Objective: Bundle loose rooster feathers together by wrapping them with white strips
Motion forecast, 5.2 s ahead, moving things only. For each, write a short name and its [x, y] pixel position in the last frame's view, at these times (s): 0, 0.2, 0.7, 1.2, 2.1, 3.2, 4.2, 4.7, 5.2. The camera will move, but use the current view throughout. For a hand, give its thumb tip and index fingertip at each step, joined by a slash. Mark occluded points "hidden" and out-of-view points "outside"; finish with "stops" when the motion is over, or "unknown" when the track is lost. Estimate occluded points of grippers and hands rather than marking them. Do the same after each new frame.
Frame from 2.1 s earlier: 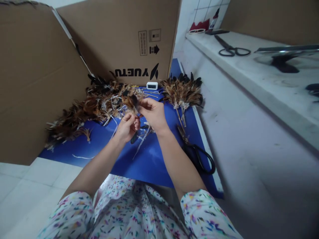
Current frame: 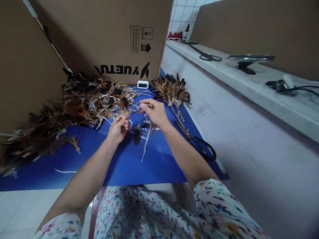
small brown feather bunch: [124, 108] [118, 102] [100, 99] [93, 98] [96, 99] [96, 98] [83, 92] [88, 96] [93, 98]
short white strip: [146, 144] [146, 144] [146, 144] [146, 144] [144, 141] [141, 109] stops
left hand: [128, 115]/[125, 120] [123, 112]/[120, 117] [107, 106]/[107, 111] [102, 103]/[102, 109] [105, 104]/[104, 109] [98, 104]/[102, 106] [89, 96]/[96, 104] unknown
right hand: [140, 105]/[139, 104] [149, 103]/[149, 102] [119, 151]/[114, 141] [120, 129]/[118, 121] [141, 145]/[138, 134] [162, 100]/[156, 97] [102, 155]/[96, 151] [102, 131]/[100, 127] [124, 154]/[121, 152]

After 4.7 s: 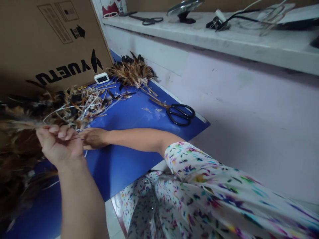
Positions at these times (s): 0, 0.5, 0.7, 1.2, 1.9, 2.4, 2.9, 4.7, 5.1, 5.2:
small brown feather bunch: [24, 121] [37, 121] [39, 122] [61, 122] [91, 112] [102, 101] [100, 102] stops
right hand: [80, 151]/[75, 147] [114, 160]/[111, 158] [119, 160]/[114, 160] [116, 148]/[112, 149] [118, 118]/[113, 118] [130, 99]/[129, 99] [129, 96]/[129, 97] [143, 95]/[139, 95] [139, 94]/[139, 95] [138, 94]/[137, 95]

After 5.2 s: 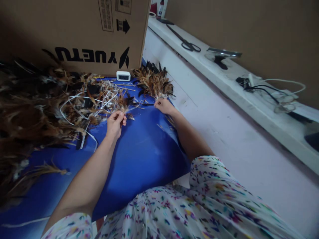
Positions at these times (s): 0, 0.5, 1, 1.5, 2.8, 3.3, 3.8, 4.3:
small brown feather bunch: [123, 104] [127, 106] [136, 112] [135, 110] [132, 115] [134, 118] stops
left hand: [125, 112]/[122, 115] [128, 115]/[126, 117] [133, 117]/[131, 120] [131, 117]/[130, 120] [134, 118]/[133, 122] [134, 119]/[134, 122] [135, 119]/[129, 116] [135, 119]/[132, 117]
right hand: [155, 106]/[155, 107] [136, 113]/[136, 113] [129, 116]/[133, 120] [133, 118]/[133, 122] [132, 117]/[130, 119] [136, 116]/[135, 119] stops

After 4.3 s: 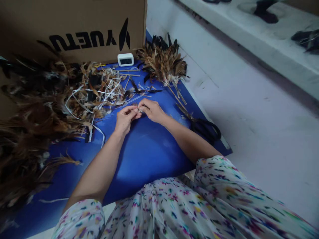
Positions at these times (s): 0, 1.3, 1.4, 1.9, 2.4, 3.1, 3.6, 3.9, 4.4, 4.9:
small brown feather bunch: [141, 110] [139, 110] [139, 109] [142, 111] [141, 112] [142, 116] [146, 119] [149, 129] [146, 140] [146, 139]
left hand: [139, 109]/[137, 108] [136, 107]/[133, 106] [137, 107]/[134, 107] [138, 107]/[135, 109] [136, 107]/[133, 108] [140, 109]/[135, 110] [146, 116]/[141, 114] [151, 130]/[146, 126] [149, 144]/[139, 137] [150, 144]/[141, 139]
right hand: [141, 107]/[140, 110] [137, 105]/[139, 107] [138, 106]/[140, 107] [139, 106]/[141, 109] [139, 106]/[140, 109] [140, 108]/[140, 111] [148, 115]/[147, 117] [151, 128]/[150, 129] [148, 141]/[150, 141] [149, 142]/[150, 142]

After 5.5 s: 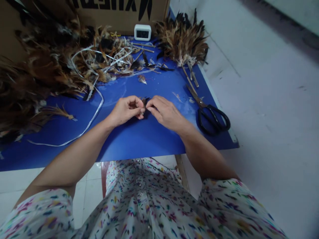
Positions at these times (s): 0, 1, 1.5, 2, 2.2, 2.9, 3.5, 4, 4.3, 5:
left hand: [149, 111]/[142, 108] [150, 112]/[143, 110] [148, 110]/[142, 107] [149, 110]/[142, 108] [149, 109]/[142, 107] [147, 110]/[141, 108] [145, 109]/[138, 105] [147, 109]/[138, 104] [145, 108]/[138, 104] [145, 107]/[136, 102]
right hand: [148, 108]/[147, 111] [146, 107]/[144, 109] [147, 109]/[144, 109] [147, 109]/[147, 112] [147, 108]/[148, 111] [144, 109]/[147, 113] [148, 107]/[144, 107] [146, 108]/[142, 106] stops

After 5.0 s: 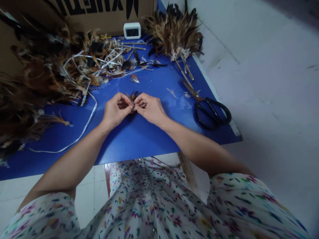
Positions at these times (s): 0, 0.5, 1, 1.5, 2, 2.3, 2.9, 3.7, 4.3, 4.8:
left hand: [137, 107]/[128, 103] [134, 106]/[127, 102] [136, 105]/[126, 101] [135, 105]/[125, 101] [134, 104]/[126, 99] [134, 104]/[125, 99] [133, 102]/[124, 98] [133, 102]/[123, 98] [132, 103]/[123, 97] [135, 103]/[129, 99]

